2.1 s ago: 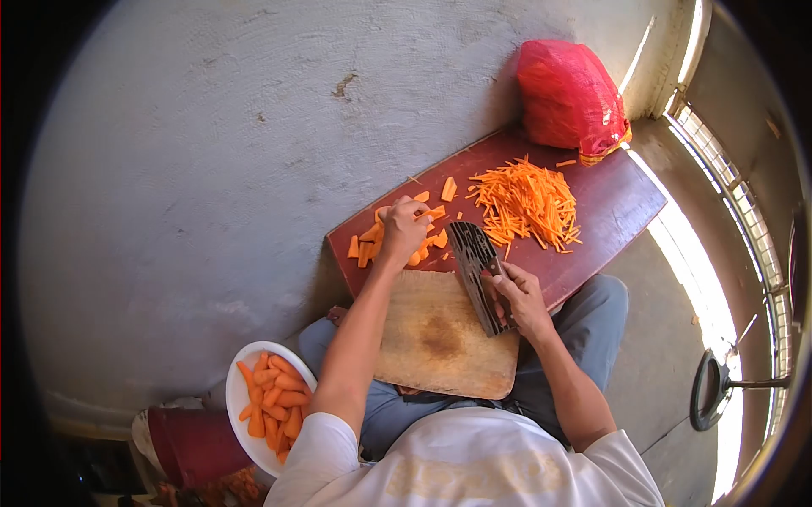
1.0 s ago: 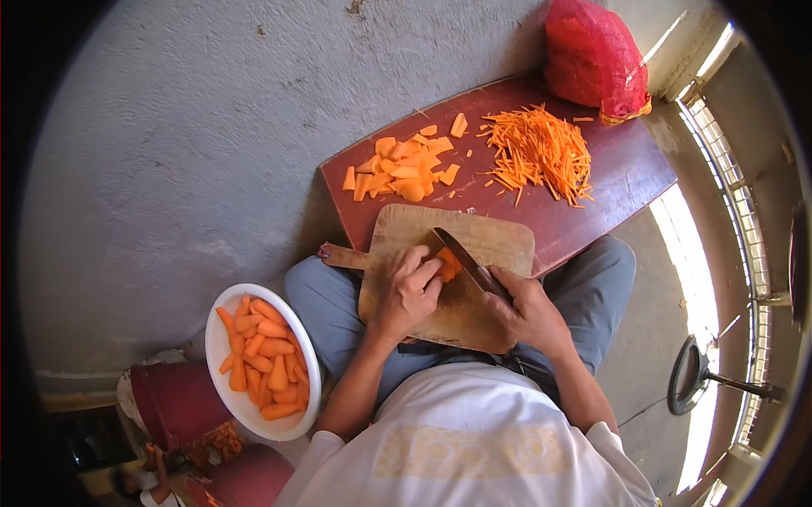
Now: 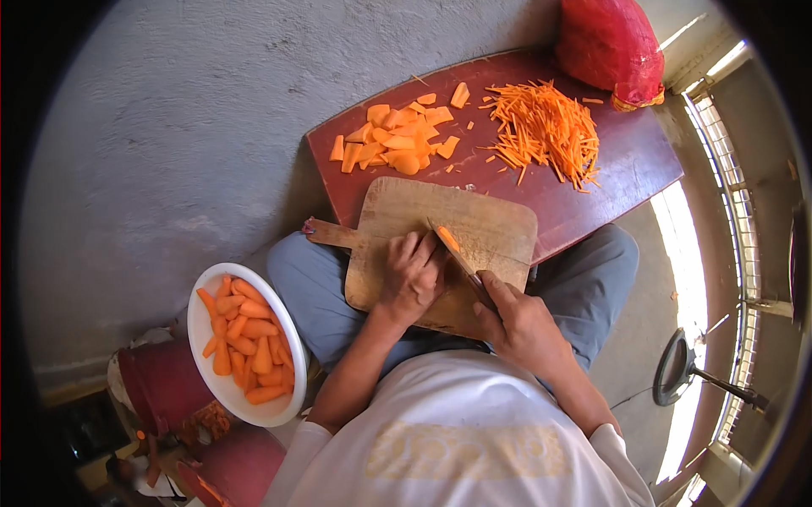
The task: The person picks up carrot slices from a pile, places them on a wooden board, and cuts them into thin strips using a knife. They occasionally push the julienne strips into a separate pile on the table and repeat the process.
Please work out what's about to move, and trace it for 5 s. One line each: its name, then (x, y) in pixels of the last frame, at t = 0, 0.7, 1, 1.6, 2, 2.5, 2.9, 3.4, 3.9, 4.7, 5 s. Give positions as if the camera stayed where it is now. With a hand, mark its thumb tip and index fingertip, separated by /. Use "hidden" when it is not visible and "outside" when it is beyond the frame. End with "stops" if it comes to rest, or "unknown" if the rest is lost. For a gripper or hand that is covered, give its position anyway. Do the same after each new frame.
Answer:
dark-bladed cleaver knife: (459, 260) (450, 246) (446, 247) (458, 248) (460, 265) (442, 247) (442, 253) (437, 246) (439, 256) (428, 244) (433, 249)
left hand: (442, 262)/(452, 243) (440, 263)/(445, 246) (437, 265)/(443, 249) (437, 260)/(445, 249) (434, 266)/(450, 246) (434, 270)/(446, 249) (432, 270)/(443, 248) (427, 277)/(439, 251) (424, 271)/(437, 250) (421, 274)/(436, 252) (417, 273)/(433, 252)
right hand: (478, 313)/(483, 277) (470, 299)/(471, 269) (467, 297)/(469, 269) (477, 289)/(480, 265) (479, 315)/(481, 285) (465, 290)/(471, 272) (467, 297)/(472, 276) (458, 290)/(463, 267) (462, 299)/(465, 273) (449, 287)/(453, 264) (453, 290)/(456, 267)

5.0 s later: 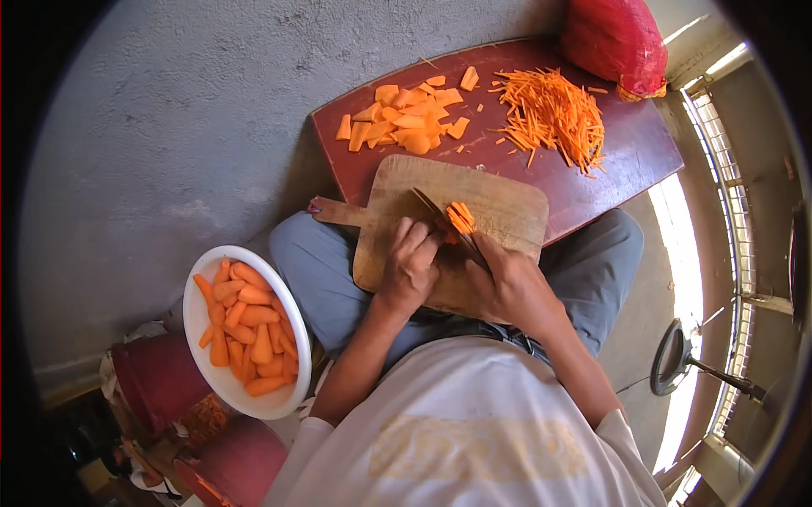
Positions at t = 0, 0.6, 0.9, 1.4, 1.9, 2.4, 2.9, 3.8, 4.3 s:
dark-bladed cleaver knife: (449, 226) (445, 229) (444, 232) (436, 226) (462, 226) (551, 154) (519, 197) stops
stack of carrot slices: hidden hidden hidden hidden hidden hidden (448, 94) (459, 219) (459, 219)
left hand: (429, 253)/(447, 231) (435, 251)/(445, 227) (435, 250)/(442, 230) (434, 245)/(441, 230) (413, 235)/(412, 230) (441, 170)/(438, 167) (451, 105)/(444, 89) (389, 131)/(385, 119) (358, 140)/(352, 118)
right hand: (470, 267)/(473, 244) (466, 278)/(468, 250) (468, 277)/(473, 256) (462, 270)/(465, 246) (499, 252)/(497, 232) (571, 172)/(559, 167) (541, 207)/(526, 198) (532, 216)/(523, 201) (532, 218)/(522, 198)

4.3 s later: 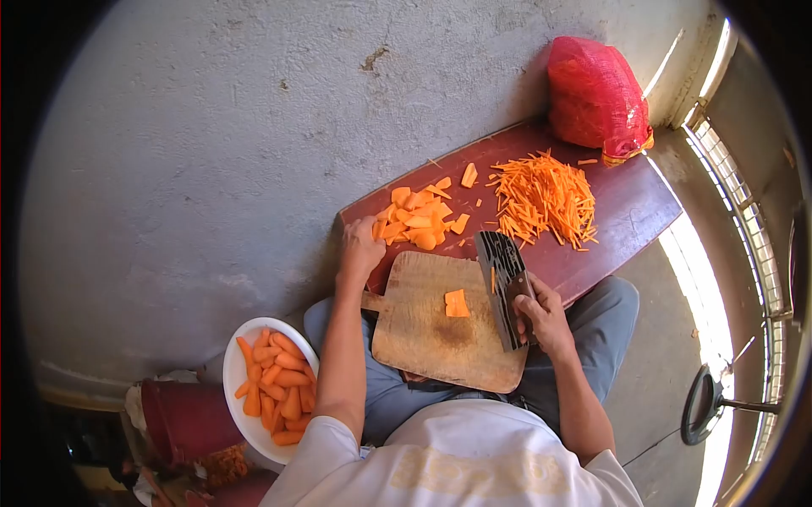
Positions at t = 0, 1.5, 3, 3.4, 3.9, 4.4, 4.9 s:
dark-bladed cleaver knife: (502, 283) (471, 300) (453, 308) (445, 302) (454, 318) (442, 304) (444, 309)
left hand: (378, 237)/(373, 218) (449, 328)/(448, 295) (441, 322)/(451, 309) (442, 326)/(452, 308) (440, 326)/(449, 309) stops
right hand: (519, 298)/(511, 282) (486, 334)/(484, 312) (469, 354)/(471, 327) (464, 348)/(465, 322) (467, 359)/(469, 329) (461, 345)/(460, 316) (463, 349)/(464, 323)

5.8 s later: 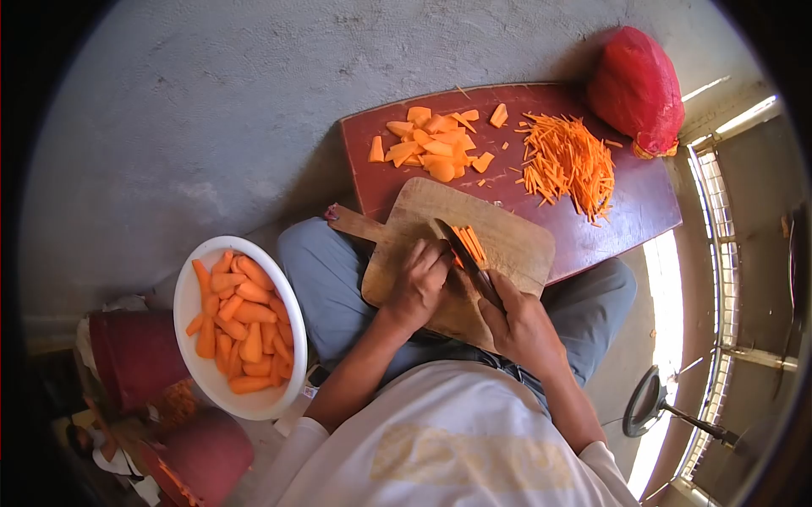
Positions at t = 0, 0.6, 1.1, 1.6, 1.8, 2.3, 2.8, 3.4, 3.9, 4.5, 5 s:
dark-bladed cleaver knife: (466, 257) (466, 248) (458, 260) (468, 259) (461, 290) (583, 171) (518, 235) stops
stack of carrot slices: (467, 247) (464, 249) (467, 249) (464, 248) (465, 251) (550, 181) hidden hidden hidden hidden hidden
stack of carrot slices: (376, 150) (376, 150) (376, 150) (376, 150) (376, 150) (376, 150) (376, 147) (367, 166) (373, 149) (395, 154) (402, 146)
left hand: (441, 271)/(453, 258) (441, 264)/(446, 257) (435, 274)/(446, 262) (440, 262)/(445, 257) (425, 255)/(425, 252) (435, 247)/(435, 239) (381, 159)/(374, 127) (375, 153)/(366, 136) (376, 155)/(370, 145) (399, 164)/(395, 147) (406, 154)/(397, 141)
right hand: (480, 306)/(485, 275) (485, 296)/(490, 266) (477, 312)/(481, 280) (488, 309)/(488, 281) (484, 334)/(484, 305) (589, 202)/(590, 196) (534, 275)/(527, 251) (527, 274)/(523, 244) stops

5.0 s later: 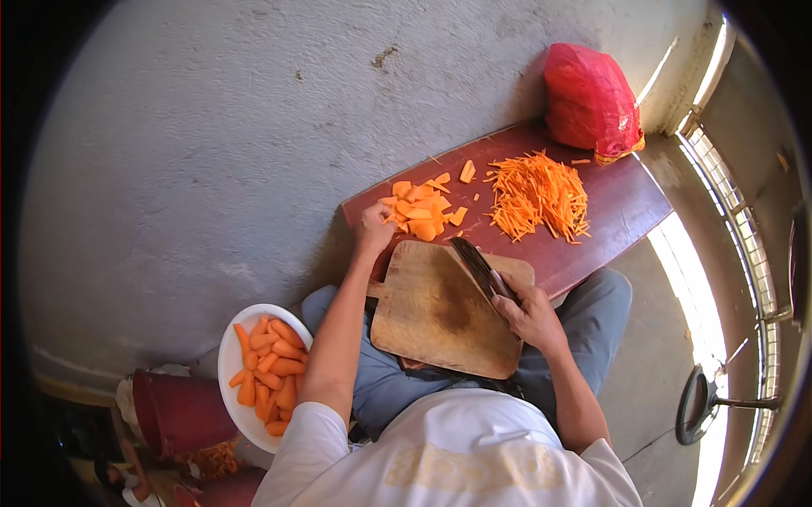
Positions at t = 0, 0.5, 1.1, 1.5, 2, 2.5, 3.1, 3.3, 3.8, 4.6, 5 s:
dark-bladed cleaver knife: (480, 270) (472, 273) (457, 302) (452, 301) (453, 293) (461, 299) (461, 309) (461, 309) (450, 294) (456, 307) (444, 289)
stack of carrot slices: (392, 217) (409, 225) (410, 291) (415, 294) (433, 294) (444, 298) (445, 297) (445, 296) (447, 296) (447, 295) (448, 288)
left hand: (396, 224)/(388, 214) (418, 222)/(416, 221) (402, 279)/(396, 281) (416, 280)/(411, 270) (436, 305)/(434, 284) (448, 310)/(449, 298) (443, 309)/(453, 295) (441, 318)/(454, 298) (438, 317)/(451, 297) (429, 315)/(447, 297) (428, 314)/(444, 300)
right hand: (496, 298)/(490, 273) (493, 306)/(489, 281) (480, 335)/(475, 309) (472, 333)/(468, 307) (474, 323)/(470, 301) (481, 335)/(479, 304) (480, 351)/(483, 320) (482, 356)/(484, 327) (465, 335)/(470, 309) (473, 351)/(476, 321) (463, 332)/(464, 306)

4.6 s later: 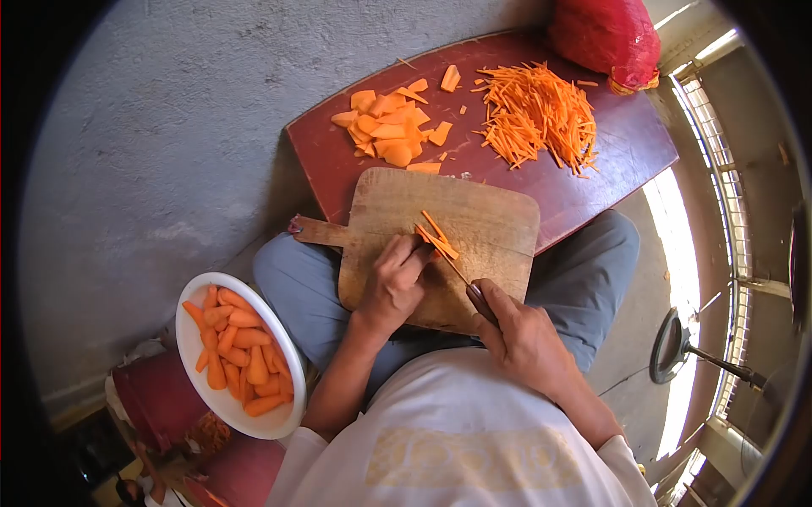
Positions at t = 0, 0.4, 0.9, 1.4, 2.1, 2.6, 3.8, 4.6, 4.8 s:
dark-bladed cleaver knife: (452, 265) (433, 239) (444, 257) (443, 258) (438, 255) (442, 261) (436, 256) (434, 250) (427, 253)
right hand: (477, 324)/(479, 284) (461, 297)/(460, 261) (471, 315)/(475, 285) (472, 318)/(474, 284) (465, 307)/(463, 275) (470, 320)/(474, 294) (461, 314)/(464, 283) (458, 306)/(464, 279) (453, 301)/(454, 273)

